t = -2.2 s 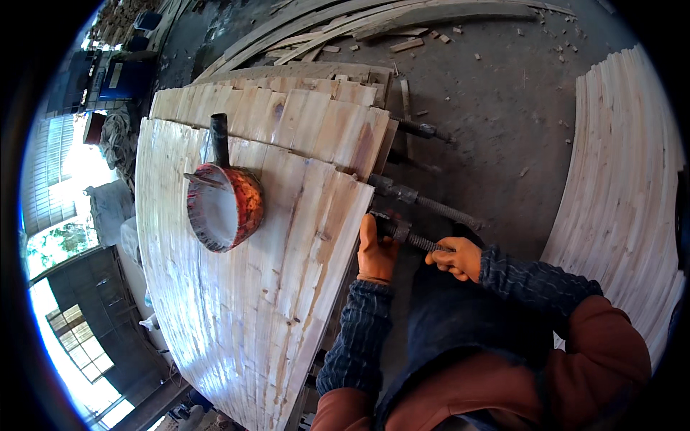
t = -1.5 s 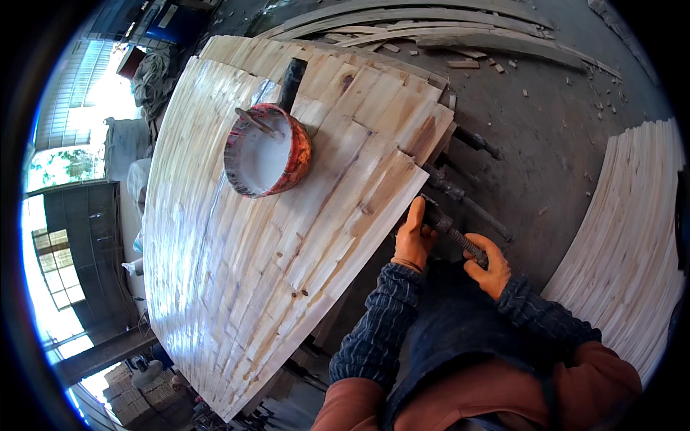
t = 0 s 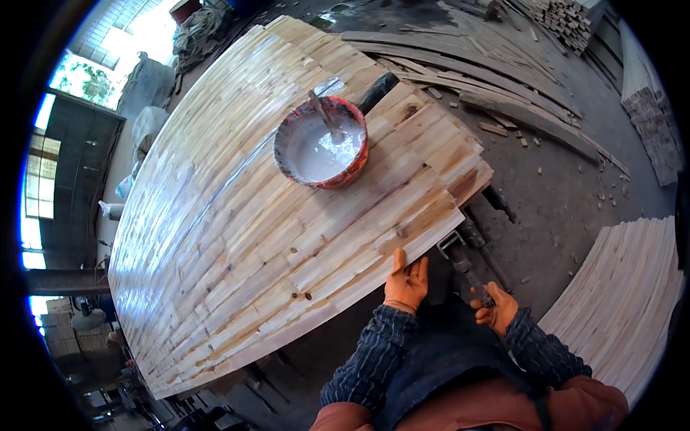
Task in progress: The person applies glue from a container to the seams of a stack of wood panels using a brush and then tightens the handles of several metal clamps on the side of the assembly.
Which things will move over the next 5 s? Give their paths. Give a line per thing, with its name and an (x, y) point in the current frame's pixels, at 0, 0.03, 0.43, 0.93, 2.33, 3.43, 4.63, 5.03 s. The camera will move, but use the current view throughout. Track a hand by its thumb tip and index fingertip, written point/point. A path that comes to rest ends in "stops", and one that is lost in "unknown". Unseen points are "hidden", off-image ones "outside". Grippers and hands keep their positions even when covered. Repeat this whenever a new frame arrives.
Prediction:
red-orange glue pot with handle: (321, 142) (321, 142) (321, 142) (332, 143) (272, 139) stops
narrow glue brush: (326, 116) (326, 116) (326, 116) (328, 121) (287, 130) (398, 118) (400, 118) (392, 120)
left hand: (398, 251)/(404, 248) (398, 252)/(404, 248) (396, 231)/(414, 224) (404, 114)/(406, 103) (392, 276)/(406, 265) (393, 275)/(396, 263) (470, 226)/(479, 208) (409, 166)/(409, 142)
right hand: (492, 287)/(477, 289) (491, 288)/(478, 289) (511, 209)/(512, 181) (325, 109)/(314, 100) (290, 110)/(301, 109) (424, 93)/(421, 93) (418, 100)/(415, 104) (408, 96)/(406, 100)

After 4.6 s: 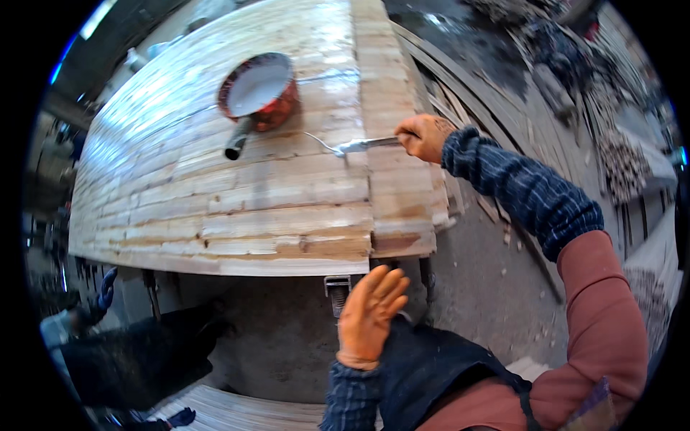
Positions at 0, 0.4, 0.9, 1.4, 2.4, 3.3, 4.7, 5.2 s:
narrow glue brush: (369, 143) (359, 140) (358, 138) (360, 147) (283, 156) (365, 148) (354, 152) (357, 152)
left hand: (356, 283)/(379, 273) (355, 190)/(376, 167) (342, 189)/(368, 150) (344, 182)/(348, 159) (347, 177)/(352, 159) (347, 179)/(348, 154) (380, 166)/(368, 164) (387, 172)/(368, 170)
right hand: (402, 138)/(399, 139) (391, 128)/(390, 130) (387, 119)/(385, 123) (390, 132)/(372, 129) (318, 150)/(301, 154) (410, 135)/(385, 138) (395, 143)/(370, 143) (396, 138)/(374, 135)

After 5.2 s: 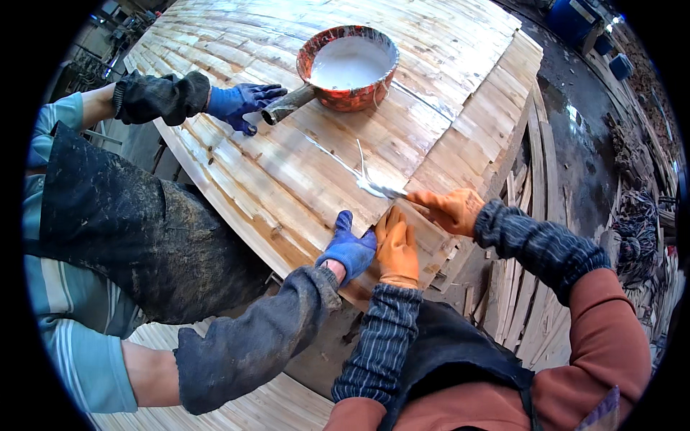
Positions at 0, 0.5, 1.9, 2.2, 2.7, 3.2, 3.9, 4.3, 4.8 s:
red-orange glue pot with handle: (347, 68) (347, 68) (347, 68) (347, 68) (347, 68) (347, 68) (351, 65) (370, 68) (429, 33)
narrow glue brush: (390, 193) (422, 193) (418, 196) (399, 171) (400, 138) (347, 85) (347, 75) stops
left hand: (405, 227)/(392, 211) (403, 230)/(395, 215) (391, 280)/(387, 260) (394, 286)/(392, 267) (359, 313)/(364, 297) (343, 338)/(348, 322) (316, 376)/(320, 363) (316, 369)/(319, 355) (333, 372)/(333, 359)
right hand: (436, 210)/(418, 191) (446, 234)/(428, 214) (442, 200)/(419, 194) (422, 181)/(396, 175) (448, 150)/(425, 145) (394, 48)/(393, 41) (300, 79)/(293, 96) (358, 103)/(359, 118) (419, 50)/(423, 64)

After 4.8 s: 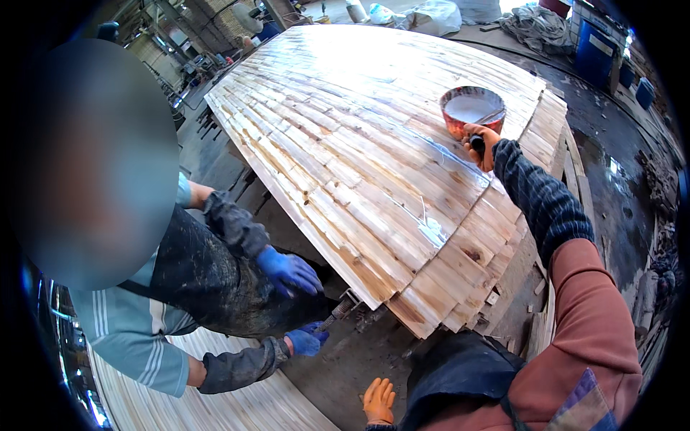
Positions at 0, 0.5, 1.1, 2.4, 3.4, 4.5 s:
metal screw clamp: (340, 310) (340, 310) (340, 310) (350, 313) (331, 292) (328, 303)
left hand: (378, 390)/(380, 380) (385, 389)/(384, 383) (328, 418)/(332, 409) (259, 321)/(265, 317) (331, 316)/(330, 318) (329, 320)/(326, 326)
right hand: (465, 128)/(469, 139) (489, 129)/(485, 139) (400, 306)/(396, 304) (325, 322)/(319, 322) (453, 351)/(454, 343) (443, 357)/(440, 352)

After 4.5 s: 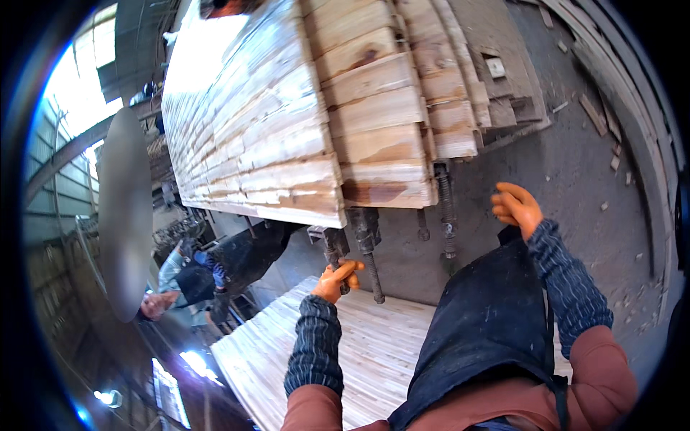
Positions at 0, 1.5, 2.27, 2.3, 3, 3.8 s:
left hand: (351, 262)/(360, 266) (357, 265)/(362, 267) (438, 344)/(437, 336) (442, 349)/(442, 342) (461, 362)/(462, 354) (470, 356)/(471, 347)
right hand: (504, 194)/(501, 186) (572, 283)/(581, 252) (544, 278)/(546, 246) (539, 280)/(540, 247) (535, 327)/(540, 293) (535, 325)/(540, 291)

